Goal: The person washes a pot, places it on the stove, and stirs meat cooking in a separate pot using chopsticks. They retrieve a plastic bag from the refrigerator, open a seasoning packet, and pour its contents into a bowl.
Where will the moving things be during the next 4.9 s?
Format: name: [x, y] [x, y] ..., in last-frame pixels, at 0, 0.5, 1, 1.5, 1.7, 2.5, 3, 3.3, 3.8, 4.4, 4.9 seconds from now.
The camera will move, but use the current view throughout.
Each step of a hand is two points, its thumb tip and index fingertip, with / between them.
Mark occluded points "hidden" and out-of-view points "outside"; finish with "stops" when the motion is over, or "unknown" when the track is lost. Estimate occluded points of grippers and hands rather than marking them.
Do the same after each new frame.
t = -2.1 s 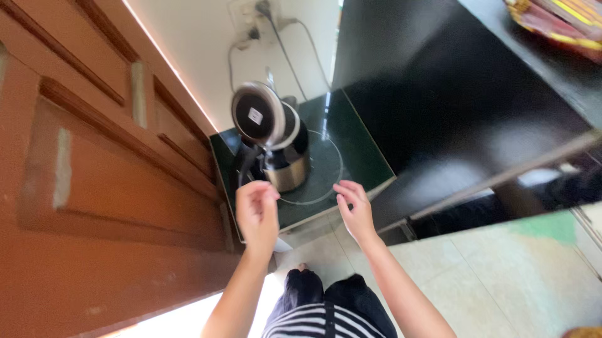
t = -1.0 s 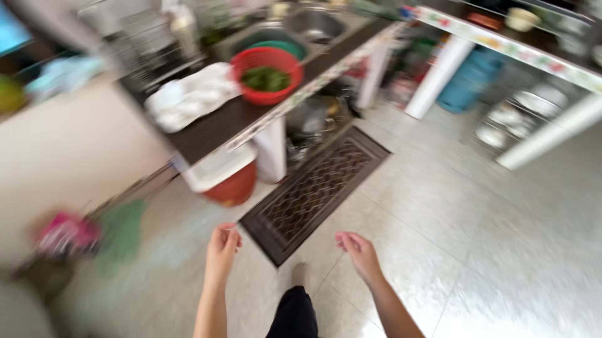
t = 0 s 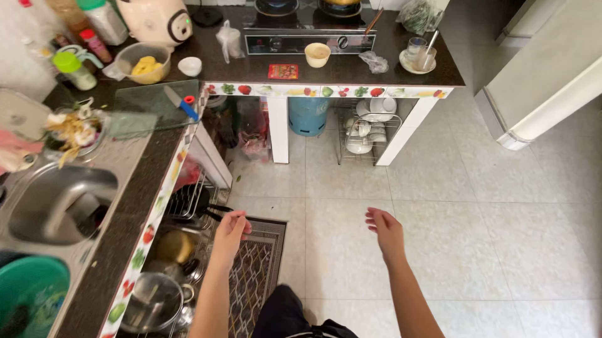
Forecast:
pair of brown wooden chopsticks: [373, 22] [373, 22] [373, 22] [377, 23] [386, 4] outside outside outside outside outside outside
black stove knob: [341, 42] [341, 42] [349, 31] [345, 45] [343, 41] outside stops
left hand: [241, 220]/[245, 216] [286, 96]/[287, 96] [351, 38]/[349, 38] [342, 55]/[342, 49] [346, 50]/[343, 47] outside/[321, 1] outside stops
right hand: [376, 213]/[368, 211] [376, 110]/[374, 108] [385, 45]/[388, 35] [373, 30]/[368, 20] outside outside outside outside outside outside outside

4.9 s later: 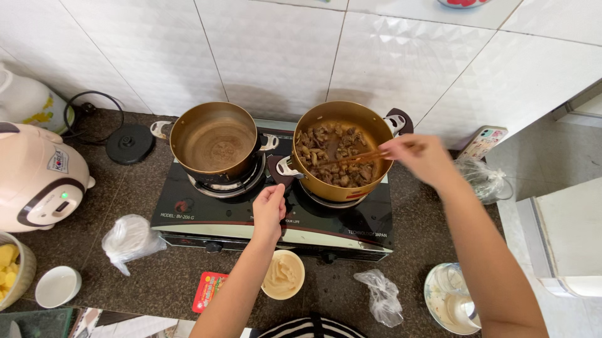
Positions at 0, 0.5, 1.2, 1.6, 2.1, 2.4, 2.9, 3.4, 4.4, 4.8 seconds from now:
pair of brown wooden chopsticks: [371, 155] [368, 137] [348, 166] [378, 140] [377, 169] [378, 143] [395, 157] [395, 216] [394, 235] [394, 235]
red seasoning packet: [209, 290] [209, 290] [209, 290] [209, 290] [209, 290] [209, 290] [209, 290] [209, 290] [232, 289] [235, 285]
left hand: [281, 186]/[282, 190] [282, 186]/[282, 191] [281, 185]/[283, 191] [281, 185]/[282, 191] [280, 185]/[281, 190] [281, 186]/[282, 191] [280, 189]/[281, 192] [237, 248]/[232, 242] [245, 297]/[216, 270] [223, 280]/[205, 269]
right hand: [388, 150]/[382, 151] [378, 138]/[372, 136] [354, 160]/[347, 159] [379, 138]/[375, 135] [389, 155]/[381, 160] [386, 140]/[380, 138] [421, 154]/[410, 152] [379, 247]/[374, 232] [375, 266]/[395, 246] [371, 260]/[382, 246]

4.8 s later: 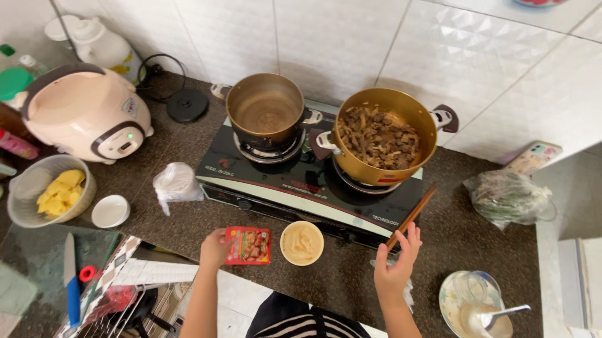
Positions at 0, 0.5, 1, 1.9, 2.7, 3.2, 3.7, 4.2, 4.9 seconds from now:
red seasoning packet: [247, 246] [244, 234] [240, 245] outside outside outside outside outside outside
left hand: [237, 239]/[223, 226] [231, 221]/[234, 219] [250, 229]/[249, 222] [167, 309]/[158, 316] outside outside outside outside outside
right hand: [383, 243]/[396, 231] [317, 232]/[314, 224] [260, 226]/[261, 221] [192, 288]/[191, 287] outside outside outside outside outside

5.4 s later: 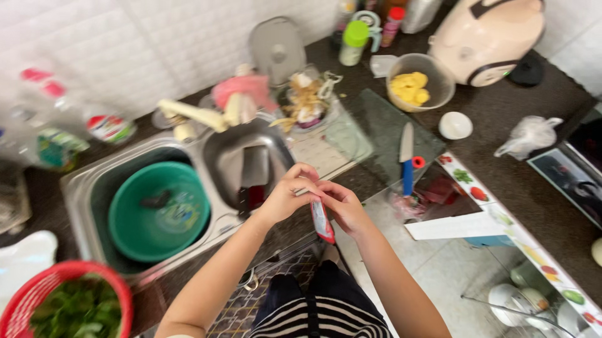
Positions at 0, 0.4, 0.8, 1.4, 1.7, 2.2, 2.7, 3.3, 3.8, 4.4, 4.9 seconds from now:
red seasoning packet: [322, 220] [350, 162] [359, 144] [372, 132] [377, 131] [372, 126] [366, 126] [384, 114] [385, 99] [366, 69] [374, 61]
kitchen knife with blue handle: [407, 160] [396, 163] [397, 159] [385, 104] [388, 98] [394, 99] [400, 102] [426, 77] [429, 48] [423, 82] [398, 83]
left hand: [317, 201]/[318, 196] [340, 156]/[342, 154] [350, 134]/[354, 126] [371, 122]/[365, 116] [377, 125]/[377, 120] [370, 110]/[369, 110] [361, 105]/[361, 107] [349, 113]/[358, 114] [362, 92]/[402, 90] [372, 86]/[371, 54] [380, 84]/[370, 38]
right hand: [321, 197]/[316, 190] [386, 173]/[404, 160] [393, 169]/[400, 171] [378, 124]/[392, 121] [382, 118]/[393, 115] [385, 122]/[396, 117] [389, 128]/[399, 123] [407, 102]/[418, 100] [416, 75]/[424, 72] [429, 86]/[424, 61] [420, 105]/[412, 80]

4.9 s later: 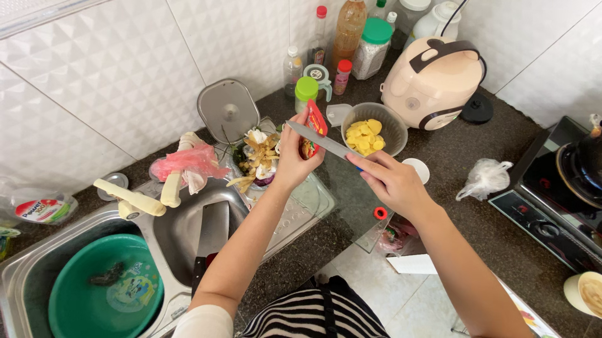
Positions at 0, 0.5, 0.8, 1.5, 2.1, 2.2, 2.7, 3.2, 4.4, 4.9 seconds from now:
red seasoning packet: [313, 130] [311, 132] [307, 135] [325, 163] [322, 139] [323, 140] [323, 143] [316, 144] [305, 146] [298, 146]
kitchen knife with blue handle: [340, 151] [334, 152] [348, 157] [337, 122] [332, 153] [332, 154] [319, 147] [315, 150] [302, 143] [312, 161]
left hand: [323, 151]/[306, 109] [320, 154]/[309, 113] [314, 149]/[311, 119] [325, 158]/[324, 151] [311, 138]/[309, 136] [311, 139]/[308, 136] [306, 137]/[304, 139] [300, 140]/[297, 139] [288, 141]/[287, 141] [283, 143]/[281, 142]
right hand: [362, 176]/[348, 155] [356, 174]/[343, 155] [362, 176]/[359, 153] [336, 149]/[347, 117] [347, 181]/[342, 162] [345, 182]/[341, 162] [332, 173]/[329, 155] [330, 179]/[326, 160] [315, 167]/[313, 153] [321, 177]/[319, 165]

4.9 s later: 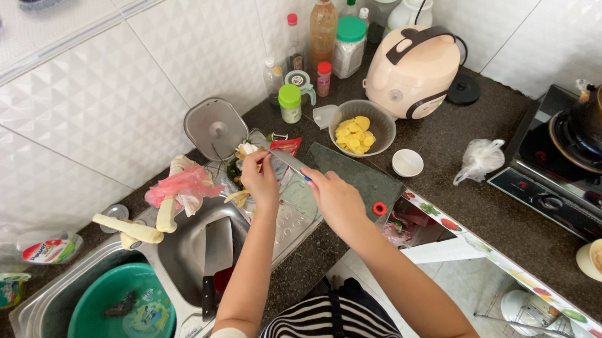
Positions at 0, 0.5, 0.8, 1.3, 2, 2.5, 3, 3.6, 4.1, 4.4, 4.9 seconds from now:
red seasoning packet: [283, 156] [286, 156] [280, 159] [279, 162] [269, 185] [237, 191] [260, 189] [326, 206] [440, 253] [561, 310] outside
kitchen knife with blue handle: [298, 169] [301, 167] [297, 170] [300, 168] [289, 158] [310, 172] [333, 188] [342, 190] stops
left hand: [268, 155]/[266, 154] [274, 155]/[273, 154] [267, 155]/[267, 154] [268, 159]/[268, 158] [253, 183]/[252, 182] [219, 191]/[220, 189] [243, 188]/[243, 188] [306, 201]/[306, 198] [423, 251]/[428, 243] [542, 306]/[554, 303] outside
right hand: [309, 184]/[305, 172] [310, 183]/[313, 177] [305, 184]/[307, 178] [311, 183]/[314, 177] [297, 168]/[300, 164] [316, 187]/[324, 179] [338, 201]/[343, 193] [342, 212]/[343, 209] [456, 261]/[461, 257] [570, 321]/[578, 316] outside

